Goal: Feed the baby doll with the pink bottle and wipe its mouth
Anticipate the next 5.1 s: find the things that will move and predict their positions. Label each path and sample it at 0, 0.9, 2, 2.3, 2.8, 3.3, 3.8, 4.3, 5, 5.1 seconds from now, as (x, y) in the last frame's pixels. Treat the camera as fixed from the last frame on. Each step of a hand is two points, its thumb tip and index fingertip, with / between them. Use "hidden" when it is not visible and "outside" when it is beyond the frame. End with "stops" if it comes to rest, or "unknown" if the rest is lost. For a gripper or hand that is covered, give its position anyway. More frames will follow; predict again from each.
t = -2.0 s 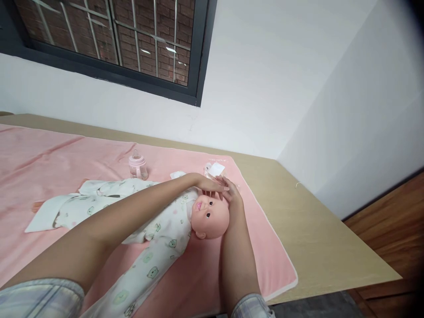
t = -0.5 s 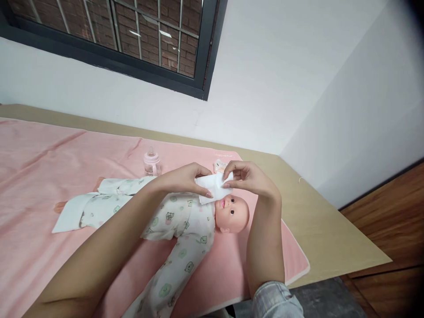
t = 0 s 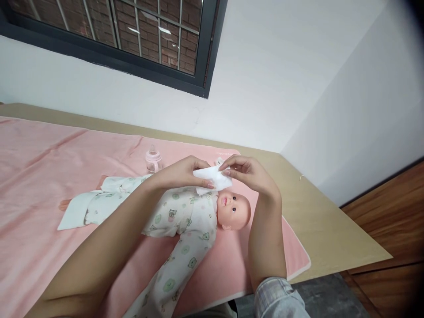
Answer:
white tissue: (212, 178) (208, 183) (218, 199) (217, 197) (219, 194) (223, 190) (222, 189) (225, 189) (227, 192) (227, 192)
left hand: (215, 188)/(209, 185) (216, 183)/(208, 186) (216, 201)/(213, 199) (216, 200)/(213, 198) (217, 195)/(213, 197) (219, 194)/(223, 194) (219, 191)/(223, 191) (220, 194)/(229, 194) (217, 196)/(229, 199) (216, 196)/(229, 199)
right hand: (224, 171)/(220, 171) (235, 168)/(229, 166) (227, 175)/(224, 173) stops

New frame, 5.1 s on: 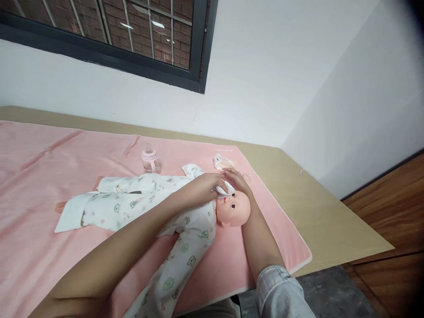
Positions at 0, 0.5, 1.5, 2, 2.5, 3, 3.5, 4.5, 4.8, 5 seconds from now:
white tissue: (226, 189) (226, 191) (216, 186) (216, 196) (218, 198) (218, 196) (216, 192) (218, 189) (221, 186) (223, 188)
left hand: (215, 193)/(228, 196) (215, 195)/(227, 199) (221, 192)/(229, 175) (222, 198)/(220, 194) (219, 200)/(220, 196) (218, 198)/(221, 199) (218, 197)/(222, 197) (220, 197)/(226, 188) (218, 191)/(226, 188) (215, 190)/(222, 193)

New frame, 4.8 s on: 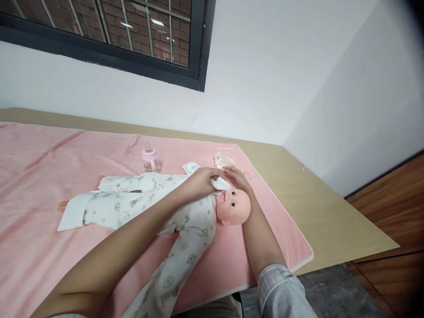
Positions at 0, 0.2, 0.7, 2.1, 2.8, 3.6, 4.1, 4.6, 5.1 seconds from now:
white tissue: (221, 185) (223, 186) (225, 188) (211, 172) (219, 157) (227, 158) stops
left hand: (218, 189)/(226, 186) (214, 188)/(222, 191) (218, 191)/(222, 192) (209, 171)/(207, 167) (184, 144)/(183, 140) (147, 129)/(147, 133) (150, 153)/(142, 140) unknown
right hand: (226, 171)/(224, 168) (225, 171)/(224, 168) (226, 171)/(224, 168) (240, 158)/(237, 160) (226, 156)/(223, 155) (232, 161)/(231, 155) (244, 169)/(244, 164) (245, 178)/(254, 170) (245, 176)/(256, 170)

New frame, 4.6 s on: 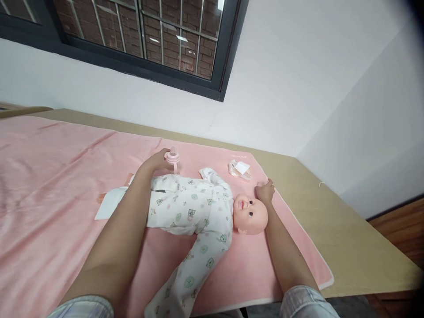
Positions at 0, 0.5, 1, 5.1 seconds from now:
pink baby bottle: (170, 159) (168, 158) (192, 147) (265, 177)
clear bottle cap: (261, 185) (261, 185) (264, 176) (272, 170)
right hand: (259, 187)/(268, 179) (258, 185)/(270, 180) (255, 176)/(264, 171) (270, 190)/(266, 188)

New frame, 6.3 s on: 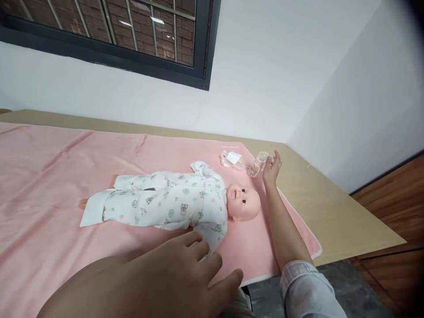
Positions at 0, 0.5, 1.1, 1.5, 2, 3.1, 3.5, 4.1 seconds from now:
pink baby bottle: (257, 165) (258, 165) (268, 153) (241, 149) (226, 157) (176, 158) (166, 158) (165, 158)
clear bottle cap: (263, 157) (263, 158) (258, 161) (225, 168) (221, 181) (253, 174) stops
left hand: (214, 306)/(238, 279) (214, 292)/(235, 257) (213, 221)/(232, 203) (222, 171)/(225, 144) (222, 174)/(221, 157) unknown
right hand: (270, 158)/(275, 152) (256, 164)/(268, 153) (263, 153)/(281, 141) (238, 157)/(259, 128) (221, 167)/(242, 137) (252, 175)/(260, 167) (252, 175)/(260, 167) (255, 167)/(260, 166)

